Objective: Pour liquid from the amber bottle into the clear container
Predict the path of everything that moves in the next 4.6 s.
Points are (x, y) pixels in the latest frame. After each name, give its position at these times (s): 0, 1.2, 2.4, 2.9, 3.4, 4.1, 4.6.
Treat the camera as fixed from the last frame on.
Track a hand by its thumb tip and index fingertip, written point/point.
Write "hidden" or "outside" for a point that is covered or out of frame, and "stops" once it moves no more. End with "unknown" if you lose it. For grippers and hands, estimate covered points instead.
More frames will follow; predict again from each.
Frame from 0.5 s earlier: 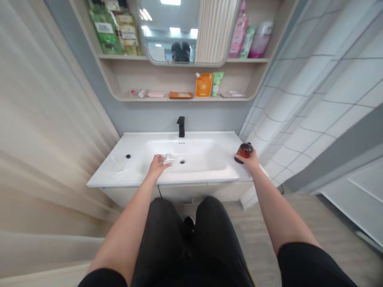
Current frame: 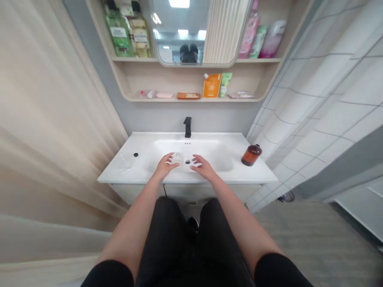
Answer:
clear plastic container: (177, 159) (189, 161) stops
white pump top: (125, 170) (123, 169) (183, 160) stops
left hand: (179, 164)/(174, 154) (127, 172)/(123, 171) (186, 161)/(185, 159) (185, 160)/(184, 160) (184, 161)/(184, 158) stops

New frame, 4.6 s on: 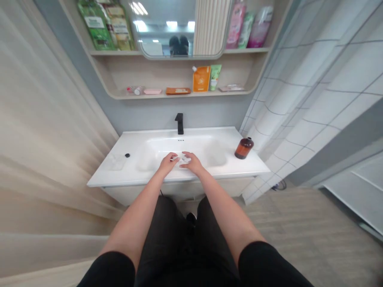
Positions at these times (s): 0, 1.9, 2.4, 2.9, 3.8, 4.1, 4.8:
clear plastic container: (184, 160) (136, 168) (122, 167) (107, 165) stops
black bottle cap: (127, 155) (127, 155) (127, 155) (127, 155) (147, 152) hidden hidden
white pump top: (176, 158) (128, 168) (113, 168) (98, 167) stops
left hand: (177, 161)/(178, 157) (143, 169)/(126, 160) unknown
right hand: (180, 167)/(181, 153) (185, 155)/(184, 151) (185, 155)/(183, 155) (185, 155)/(183, 156) (184, 158)/(182, 157) (184, 159)/(183, 157) (238, 148)/(253, 142)

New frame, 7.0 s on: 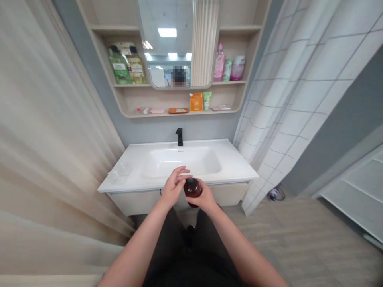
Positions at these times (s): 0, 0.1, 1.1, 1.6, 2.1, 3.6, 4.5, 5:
amber bottle: (193, 192) (193, 193) (199, 184) (221, 170) (237, 160) stops
clear plastic container: (116, 175) (116, 175) (116, 175) (116, 175) (116, 175) (114, 175) (172, 165) (181, 167)
black bottle cap: (190, 181) (192, 182) (199, 176) (223, 162) (241, 152) stops
white pump top: (109, 174) (109, 174) (109, 174) (109, 174) (109, 174) (107, 176) (167, 165) (179, 170)
left hand: (186, 179)/(186, 169) (188, 180)/(186, 170) (183, 185)/(184, 183) (159, 173)/(158, 171) (160, 174)/(158, 174) (121, 178)/(107, 177) (174, 167)/(171, 162) (180, 171)/(179, 164)
right hand: (185, 198)/(190, 180) (185, 199)/(189, 181) (192, 189)/(197, 175) unknown

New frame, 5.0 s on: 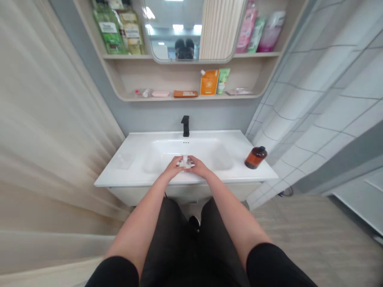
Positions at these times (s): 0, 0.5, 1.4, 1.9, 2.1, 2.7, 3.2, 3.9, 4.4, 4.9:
white pump top: (184, 164) (181, 160) (182, 160) (182, 160) (182, 160) (183, 159) (182, 160) (175, 153) (125, 174) (107, 174)
left hand: (186, 167)/(185, 158) (185, 162)/(184, 161) (186, 165)/(182, 159) (187, 165)/(183, 159) (187, 165)/(183, 158) (186, 165)/(182, 157) (186, 165)/(183, 156) (181, 155)/(178, 152) (129, 173)/(125, 174) (111, 173)/(104, 176)

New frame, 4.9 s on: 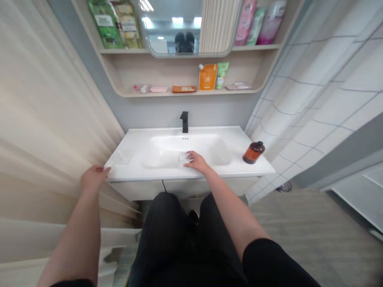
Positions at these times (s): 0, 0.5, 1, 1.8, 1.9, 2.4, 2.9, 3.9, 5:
amber bottle: (254, 153) (254, 153) (254, 153) (254, 153) (254, 153) (248, 143) (225, 136) (182, 163) (185, 164)
clear plastic container: (185, 158) (187, 155) (244, 166) (258, 160) (258, 159) (251, 159) stops
black bottle cap: (260, 143) (260, 143) (260, 143) (260, 143) (260, 143) (253, 136) (230, 128) (182, 152) (183, 152)
white pump top: (108, 169) (107, 167) (119, 156) (119, 156) (119, 156) (119, 156) hidden hidden hidden
left hand: (112, 168)/(105, 171) (108, 168)/(100, 168) (148, 167)/(147, 163) (162, 164)/(161, 162) (162, 164)/(161, 162) (162, 164)/(161, 160) (163, 163)/(161, 158) (173, 154)/(175, 154) (189, 155)/(183, 149)
right hand: (183, 166)/(186, 154) (183, 162)/(188, 151) (235, 166)/(246, 161) (251, 162)/(265, 162) (249, 159)/(263, 160) (245, 144)/(258, 137) (222, 139)/(226, 131) (177, 170)/(180, 155) (179, 170)/(181, 155)

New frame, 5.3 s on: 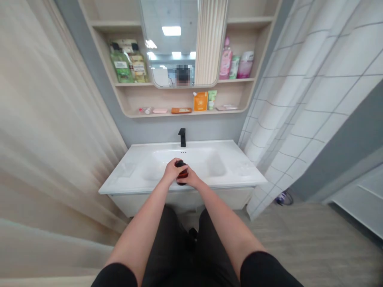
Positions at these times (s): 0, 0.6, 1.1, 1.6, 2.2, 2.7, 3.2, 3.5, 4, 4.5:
amber bottle: (182, 174) (181, 173) (181, 172) (181, 173) (180, 171) (163, 167) (164, 167) (166, 167) (168, 168) (172, 167)
clear plastic container: (244, 169) (244, 169) (244, 169) (244, 169) (244, 169) (244, 169) (245, 167) (225, 163) (186, 168) (185, 169)
black bottle cap: (180, 163) (176, 156) (126, 180) stops
left hand: (186, 166)/(181, 162) (180, 158)/(178, 154) (131, 180)/(129, 179) (134, 180)/(132, 175) (185, 174)/(181, 166) (170, 167)/(162, 163) (170, 168)/(163, 164) (172, 170)/(166, 165) (173, 171)/(168, 164) (176, 173)/(172, 163)
right hand: (177, 181)/(179, 168) (177, 181)/(179, 167) (177, 181)/(179, 166) (177, 181)/(179, 167) (176, 182)/(182, 160) (184, 174)/(184, 167) (237, 167)/(253, 160) (217, 166)/(225, 159) (185, 172)/(188, 163) (184, 174)/(186, 164)

